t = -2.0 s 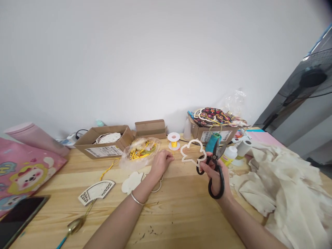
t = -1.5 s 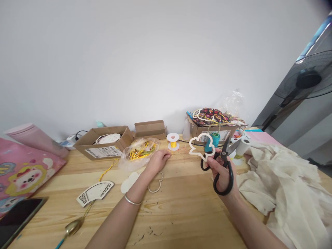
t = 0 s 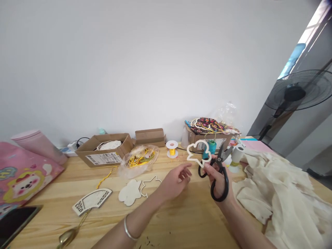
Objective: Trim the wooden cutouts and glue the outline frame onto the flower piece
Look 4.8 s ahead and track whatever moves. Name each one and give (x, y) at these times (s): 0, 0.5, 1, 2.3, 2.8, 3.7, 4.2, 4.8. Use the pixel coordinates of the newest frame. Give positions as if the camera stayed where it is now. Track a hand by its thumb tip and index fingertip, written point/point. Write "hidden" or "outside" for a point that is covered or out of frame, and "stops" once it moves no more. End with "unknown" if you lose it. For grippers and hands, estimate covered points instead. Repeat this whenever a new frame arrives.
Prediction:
black-handled scissors: (217, 167) (193, 180) (199, 192) (202, 196) (197, 194) stops
wooden flower outline frame: (199, 154) (172, 171) (164, 171) (170, 175) (170, 176) stops
left hand: (190, 177)/(194, 168) (176, 177)/(179, 181) (169, 175)/(173, 175) (176, 181)/(180, 181) (176, 181)/(179, 182) stops
right hand: (205, 163)/(208, 157) (182, 179)/(183, 170) (194, 194)/(194, 187) (196, 198)/(199, 188) (190, 194)/(194, 186) (191, 192)/(195, 186) stops

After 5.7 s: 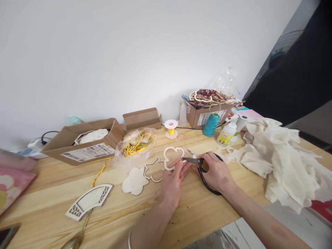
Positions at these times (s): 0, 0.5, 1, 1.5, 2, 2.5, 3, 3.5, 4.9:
black-handled scissors: (202, 164) (206, 164) (189, 159) (212, 153) (194, 160) (196, 163) (211, 163) (193, 167) (191, 168)
wooden flower outline frame: (174, 158) (175, 157) (177, 156) (176, 156) (179, 156) (184, 159) (183, 158) (181, 158) (180, 158)
left hand: (184, 160)/(183, 157) (183, 160)/(185, 157) (184, 161)/(187, 158) (184, 161)/(186, 160) (188, 162)/(191, 160) (191, 165)/(195, 168) (192, 164)/(196, 164) (191, 167)/(194, 169) (189, 167)/(194, 170)
right hand: (197, 165)/(199, 160) (199, 162)/(200, 155) (188, 159)/(184, 146) (204, 148)/(201, 138) (192, 160)/(187, 148) (201, 160)/(193, 149) (205, 158)/(202, 150) (195, 164)/(186, 155) (195, 167)/(185, 155)

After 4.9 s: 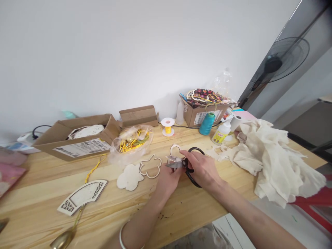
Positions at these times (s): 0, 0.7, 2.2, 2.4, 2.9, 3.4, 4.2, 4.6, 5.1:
black-handled scissors: (186, 165) (217, 153) (195, 162) (198, 160) (195, 162) (198, 158) (192, 156) (191, 156) (189, 156)
wooden flower outline frame: (175, 156) (174, 152) (175, 156) (177, 157) (176, 158) (177, 157) (165, 152) (163, 153) (164, 155)
left hand: (184, 164)/(189, 167) (182, 159)/(184, 157) (187, 162)/(188, 160) (187, 163)/(189, 159) (184, 164)/(188, 161) (186, 163)/(188, 161) (174, 155)/(175, 151) (175, 156)/(176, 157) (175, 157)/(176, 157)
right hand: (190, 164)/(180, 153) (215, 152)/(211, 145) (192, 161)/(185, 153) (193, 158)/(187, 150) (191, 160)/(184, 154) (192, 157)/(187, 150) (189, 159)/(189, 152) stops

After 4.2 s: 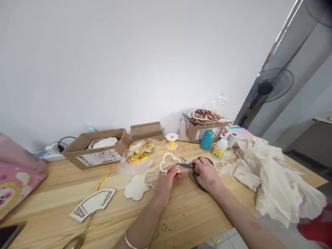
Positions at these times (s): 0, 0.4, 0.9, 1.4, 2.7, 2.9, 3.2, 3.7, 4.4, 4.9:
black-handled scissors: (195, 169) (193, 169) (192, 169) (192, 170) (192, 170) (196, 167) (199, 165) (192, 169) (216, 165) (197, 170)
wooden flower outline frame: (170, 163) (168, 164) (169, 165) (169, 165) (169, 166) (171, 169) (173, 168) stops
left hand: (178, 166)/(179, 163) (179, 167)/(180, 168) (179, 168)/(179, 168) (179, 169)/(179, 168) (177, 173)/(178, 173) (179, 177)/(178, 179) (180, 175)/(181, 174) (185, 178)/(186, 181) (183, 176)/(185, 175) (183, 174)/(181, 164)
right hand: (192, 171)/(191, 165) (190, 171)/(190, 165) (190, 170)/(190, 166) (190, 169)/(191, 166) (191, 171)/(190, 167) (192, 167)/(194, 164) (194, 164)/(195, 159) (189, 168)/(182, 161) (211, 164)/(207, 159) (195, 171)/(195, 164)

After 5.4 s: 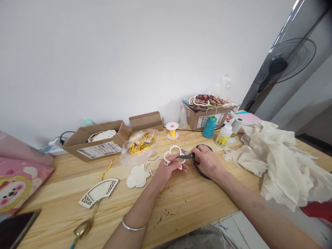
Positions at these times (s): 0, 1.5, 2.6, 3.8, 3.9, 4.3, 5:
black-handled scissors: (194, 158) (196, 158) (196, 157) (194, 154) (197, 152) (214, 144) (215, 153)
wooden flower outline frame: (174, 156) (174, 157) (173, 157) (178, 159) (178, 160) stops
left hand: (182, 162)/(182, 154) (183, 162)/(181, 155) (181, 161)/(181, 155) (188, 165)/(188, 160) (188, 165)/(188, 161) (188, 167)/(190, 165) (187, 170)/(190, 167)
right hand: (195, 160)/(192, 155) (198, 157)/(195, 157) (198, 156)/(195, 155) (190, 154)/(184, 147) (191, 151)/(186, 145) (201, 143)/(204, 137) (203, 153)/(202, 148)

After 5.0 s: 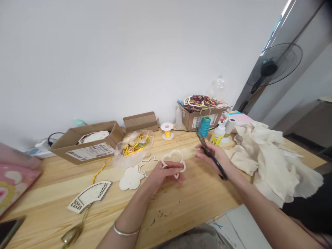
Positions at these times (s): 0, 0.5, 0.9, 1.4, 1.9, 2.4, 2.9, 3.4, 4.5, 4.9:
black-handled scissors: (209, 153) (191, 148) (189, 152) (189, 158) stops
wooden flower outline frame: (174, 163) (173, 160) (168, 159) (166, 159) stops
left hand: (181, 170)/(184, 167) (166, 153)/(181, 166) (179, 160)/(184, 158) (177, 159)/(181, 162) (178, 161)/(181, 160) (178, 161)/(180, 164) (177, 163)/(180, 163) stops
right hand: (197, 154)/(196, 149) (180, 150)/(181, 144) (179, 152)/(179, 145) (189, 162)/(186, 154) (191, 159)/(188, 156) stops

